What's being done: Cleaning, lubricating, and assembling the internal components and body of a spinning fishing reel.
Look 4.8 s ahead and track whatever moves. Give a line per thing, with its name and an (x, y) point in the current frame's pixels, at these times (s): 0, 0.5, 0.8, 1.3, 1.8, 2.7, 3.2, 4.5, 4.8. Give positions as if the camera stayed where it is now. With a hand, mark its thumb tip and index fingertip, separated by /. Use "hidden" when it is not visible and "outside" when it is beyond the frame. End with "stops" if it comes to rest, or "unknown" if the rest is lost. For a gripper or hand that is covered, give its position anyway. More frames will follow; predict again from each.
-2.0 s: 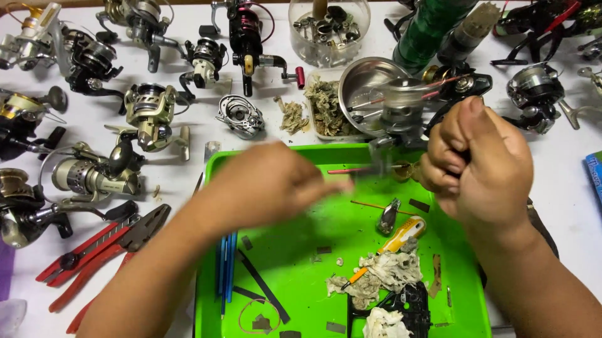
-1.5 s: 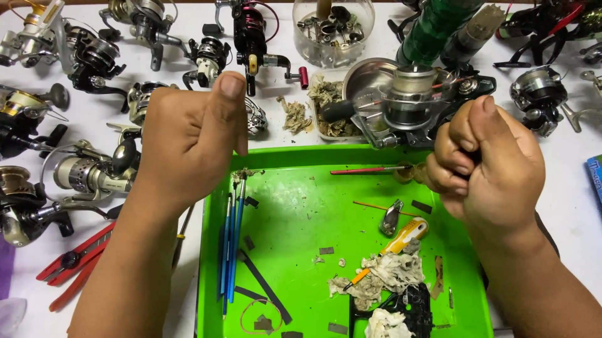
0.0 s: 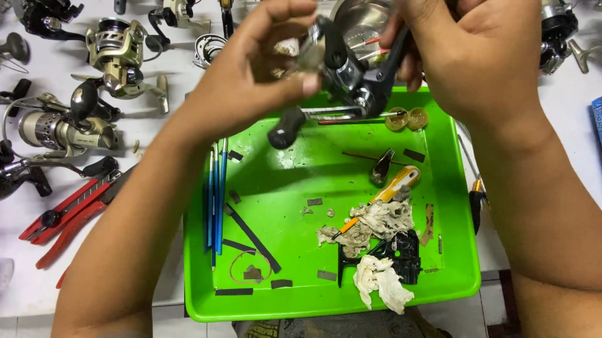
dark silver spinning reel: (350, 73) (345, 121) (314, 97) (303, 93) (303, 95) (313, 93) (314, 89) (315, 97) (317, 97)
chrome reel rear cover: (381, 168) (381, 168) (381, 168) (374, 169) (408, 123) (378, 83) (350, 84) (341, 91) (344, 93)
left hand: (320, 88)/(312, 14) (336, 150)/(351, 94) (321, 130)/(317, 73) (313, 127)/(303, 76) (310, 128)/(297, 81) (312, 110)/(301, 74) (308, 100)/(302, 58) (303, 99)/(310, 73) (299, 96)/(310, 75)
right hand: outside/(391, 41) (349, 26)/(342, 11) (392, 158)/(381, 137) (384, 179)/(369, 163) (407, 141)/(405, 111) (376, 108)/(386, 65) (346, 115)/(352, 67) (337, 112)/(340, 75) (339, 124)/(344, 73)

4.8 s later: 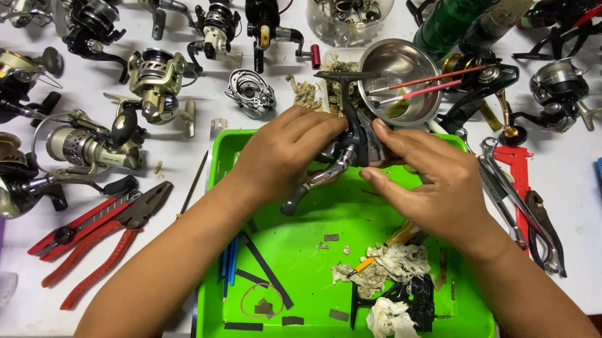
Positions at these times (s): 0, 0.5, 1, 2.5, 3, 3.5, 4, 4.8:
left hand: (327, 140)/(342, 122) (349, 178)/(345, 130) (340, 171)/(340, 126) (341, 147)/(350, 129) (343, 152)/(350, 128) (340, 151)/(350, 128) (347, 167)/(342, 126) (346, 172)/(342, 125)
right hand: (366, 171)/(376, 126) (371, 175)/(380, 127) (377, 166)/(380, 130) (370, 169)/(379, 137) (366, 167)/(373, 133) (365, 167)/(373, 129) (374, 166)/(372, 132) (372, 167)/(379, 118)

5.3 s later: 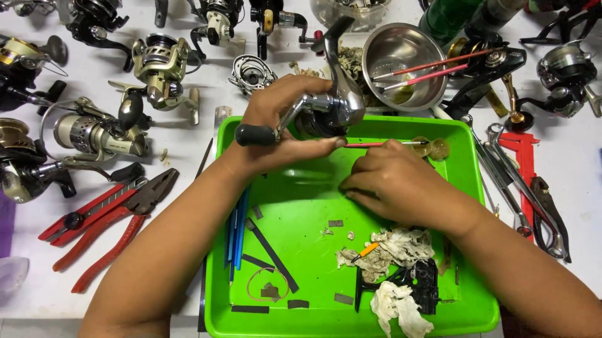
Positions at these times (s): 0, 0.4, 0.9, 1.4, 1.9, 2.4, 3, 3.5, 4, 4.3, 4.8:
dark silver spinning reel: (329, 109) (325, 107) (320, 98) (313, 100) (318, 108) (321, 112) (324, 115) (330, 115) (331, 124) (329, 133) (312, 110)
chrome reel rear cover: (353, 105) (351, 102) (345, 88) (328, 85) (335, 94) (339, 99) (341, 103) (350, 101) (354, 116) (355, 127) (328, 90)
yellow-orange screwdriver: (371, 249) (371, 249) (371, 249) (371, 249) (371, 249) (371, 249) (371, 249) (371, 249) (371, 249) (371, 249) (404, 221)
left hand: (339, 142)/(332, 87) (341, 141)/(330, 86) (344, 132)/(320, 38) (341, 123)/(323, 74) (347, 136)/(325, 80) (351, 142)/(326, 84) (355, 145)/(330, 85) (358, 149)/(343, 76) (353, 138)/(356, 101) (354, 147)/(359, 112) (319, 106)/(323, 74)
right hand: (350, 197)/(343, 190) (345, 194)/(346, 188) (381, 144)/(379, 134) (369, 109)/(369, 95) (353, 102)/(362, 75) (349, 101)/(354, 80) (353, 109)/(357, 91) (356, 114)/(360, 103) (355, 141)/(363, 124) (355, 155)/(368, 133) (436, 221)/(404, 206)

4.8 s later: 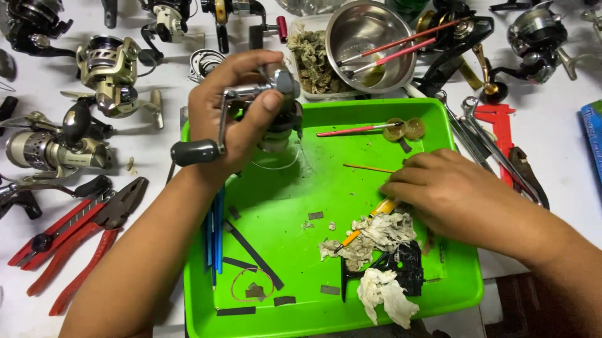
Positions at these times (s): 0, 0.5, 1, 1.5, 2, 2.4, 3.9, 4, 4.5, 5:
dark silver spinning reel: (268, 103) (261, 101) (255, 95) (246, 91) (246, 90) (248, 91) (250, 91) (250, 92) (249, 88) (244, 87)
chrome reel rear cover: (283, 80) (267, 78) (259, 70) (261, 73) (264, 76) (266, 77) (264, 77) (265, 78) (263, 74) (263, 73)
yellow-orange screwdriver: (386, 207) (412, 227) (493, 185) (370, 164) (373, 168) (374, 166) hidden (568, 141) (597, 126) (374, 170)
dirty crumpled tissue: (376, 236) (378, 244) (360, 241) stops
left hand: (272, 99)/(277, 63) (258, 93)/(263, 52) (249, 90)/(251, 43) (259, 95)/(248, 52) (266, 98)/(247, 52) (268, 100)/(247, 51) (265, 101)/(248, 53) (266, 101)/(249, 53) (262, 94)/(246, 48) (266, 95)/(242, 43)
right hand: (417, 203)/(384, 191) (447, 244)/(419, 221) (532, 210)/(524, 175) (386, 197)/(402, 169) (386, 197)/(398, 174) (385, 196)/(398, 173) unknown

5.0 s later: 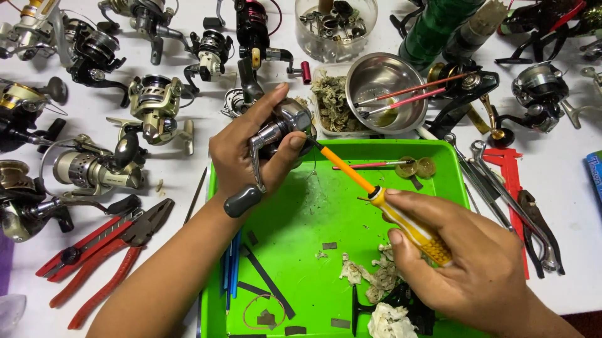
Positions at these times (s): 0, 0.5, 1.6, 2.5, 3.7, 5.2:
dark silver spinning reel: (280, 129) (282, 129) (288, 127) (290, 128) (296, 138) (302, 142)
chrome reel rear cover: (297, 117) (299, 119) (307, 118) (309, 120) (315, 129) (323, 134)
yellow-orange screwdriver: (393, 208) (391, 208) (394, 186) (392, 184) (388, 188) (378, 192)
left hand: (299, 136)/(281, 92) (301, 137)/(283, 93) (315, 135)/(286, 96) (315, 137)/(290, 100) (319, 146)/(298, 111) (326, 149)/(310, 113)
right hand: (398, 235)/(396, 200) (393, 228)/(392, 196) (390, 199)/(397, 179) (381, 193)/(393, 175) (385, 199)/(372, 177) (387, 212)/(370, 175)

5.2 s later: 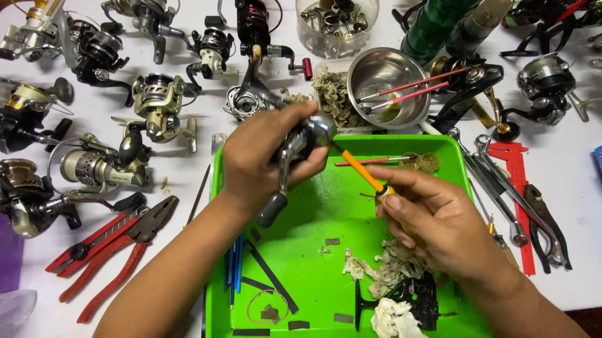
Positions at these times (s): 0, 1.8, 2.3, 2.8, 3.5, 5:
dark silver spinning reel: (301, 136) (346, 131) (371, 130) (317, 118) (286, 111) (323, 152)
chrome reel rear cover: (322, 128) hidden (392, 142) (345, 139) (314, 124) hidden
yellow-orange screwdriver: (378, 186) (447, 93) hidden hidden (353, 272) (406, 273)
left hand: (325, 143)/(308, 107) (320, 116)/(351, 108) (351, 156)/(371, 134) (322, 148)/(300, 100) (301, 127)/(260, 83) (337, 179)/(326, 148)
right hand: (387, 205)/(370, 169) (450, 63)/(425, 83) unknown

